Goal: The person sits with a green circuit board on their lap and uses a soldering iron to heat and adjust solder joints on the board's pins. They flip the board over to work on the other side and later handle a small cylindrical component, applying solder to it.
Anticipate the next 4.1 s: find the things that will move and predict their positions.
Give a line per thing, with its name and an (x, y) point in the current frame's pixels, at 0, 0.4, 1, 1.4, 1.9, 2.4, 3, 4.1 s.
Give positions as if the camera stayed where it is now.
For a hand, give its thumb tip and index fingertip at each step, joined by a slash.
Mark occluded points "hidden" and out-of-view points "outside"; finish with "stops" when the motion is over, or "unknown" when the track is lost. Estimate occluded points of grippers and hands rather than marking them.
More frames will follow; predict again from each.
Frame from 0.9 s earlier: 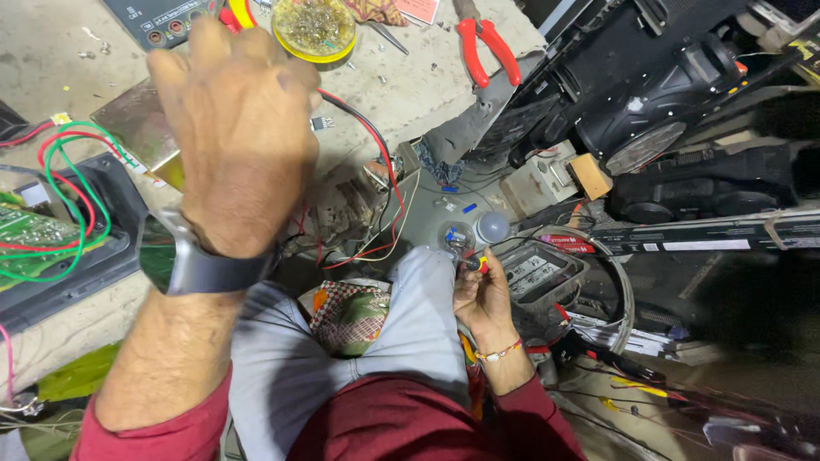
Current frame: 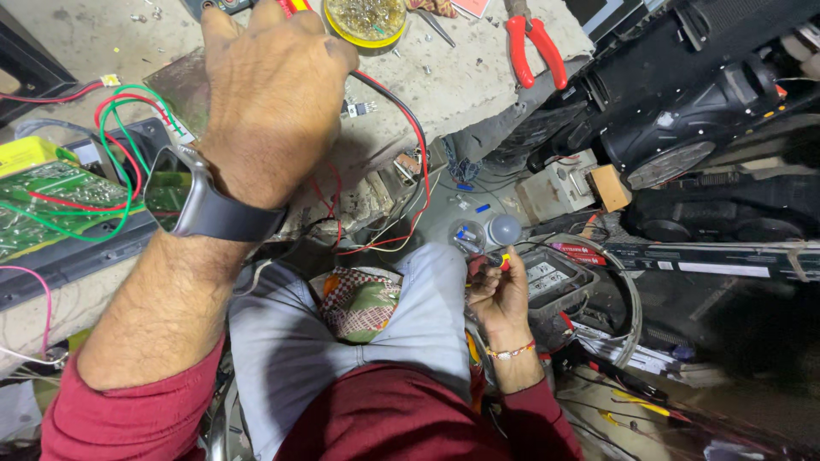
red and yellow soldering iron: (505, 261) (583, 211) (592, 175) (515, 166) stops
green circuit board with heat sink and black panel: (54, 211) (54, 211) (54, 211) (54, 211) (54, 211) (99, 199) (99, 195) (218, 270)
small black component with metal pins: hidden hidden hidden hidden (290, 341) (267, 225) (211, 262) (286, 322)
left hand: (327, 71)/(330, 78) (340, 126)/(350, 116) (376, 226)/(402, 172) (359, 354)/(359, 328) (273, 388)/(255, 359) outside outside (200, 414)/(156, 407)
right hand: (514, 246)/(495, 260) (599, 200)/(576, 203) (613, 161)/(589, 164) (529, 159)/(508, 159) (325, 314)/(332, 297) (276, 237)/(281, 214) (218, 273)/(221, 255) (289, 327)/(302, 305)

